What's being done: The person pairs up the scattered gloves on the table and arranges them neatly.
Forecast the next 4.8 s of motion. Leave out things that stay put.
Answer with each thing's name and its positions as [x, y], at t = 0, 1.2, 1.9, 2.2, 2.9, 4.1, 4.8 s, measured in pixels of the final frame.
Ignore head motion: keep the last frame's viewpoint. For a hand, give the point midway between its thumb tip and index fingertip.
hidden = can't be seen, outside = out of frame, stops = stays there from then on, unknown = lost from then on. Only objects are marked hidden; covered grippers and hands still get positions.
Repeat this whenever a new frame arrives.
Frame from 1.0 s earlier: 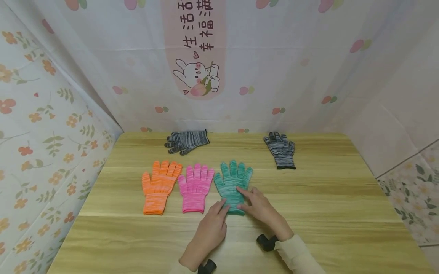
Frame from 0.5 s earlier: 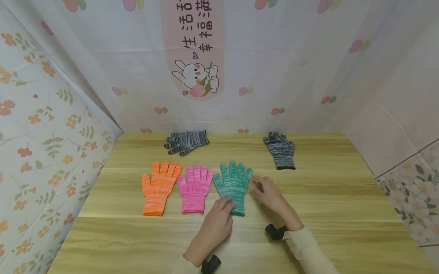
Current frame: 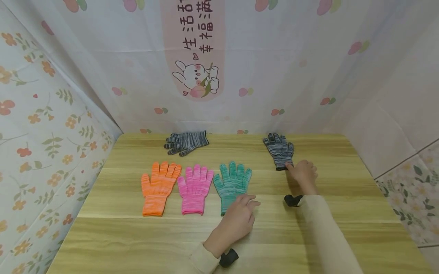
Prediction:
black and gray knit glove: [280, 151] [287, 150] [270, 191] stops
left hand: [258, 209] [261, 209] [265, 214] [267, 217] [271, 200] stops
right hand: [296, 167] [291, 150] [277, 211] [284, 202] [281, 196] [277, 189] [280, 203]

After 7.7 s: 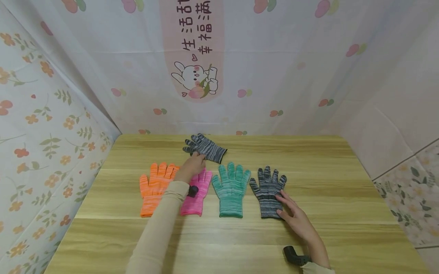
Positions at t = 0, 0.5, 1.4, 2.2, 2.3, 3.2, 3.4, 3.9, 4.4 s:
black and gray knit glove: [205, 148] [206, 148] [206, 143] [276, 144] [280, 147] [273, 182] [273, 188] [271, 192] [270, 190]
left hand: [207, 158] [220, 166] [223, 143] [275, 143] [280, 146] [278, 196] [272, 209] [265, 218] [263, 221]

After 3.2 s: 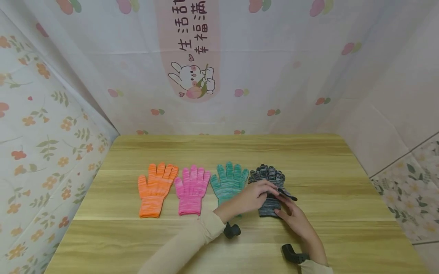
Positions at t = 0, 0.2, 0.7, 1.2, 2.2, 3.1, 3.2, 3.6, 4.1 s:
black and gray knit glove: [270, 181] [271, 187] [269, 190] stops
left hand: [275, 195] [270, 208] [263, 216] [261, 220] [256, 222] [272, 206] [272, 203] stops
right hand: [278, 203] [280, 202] [292, 193] [283, 197] [283, 198] [282, 181] [282, 179] [282, 174] [286, 174]

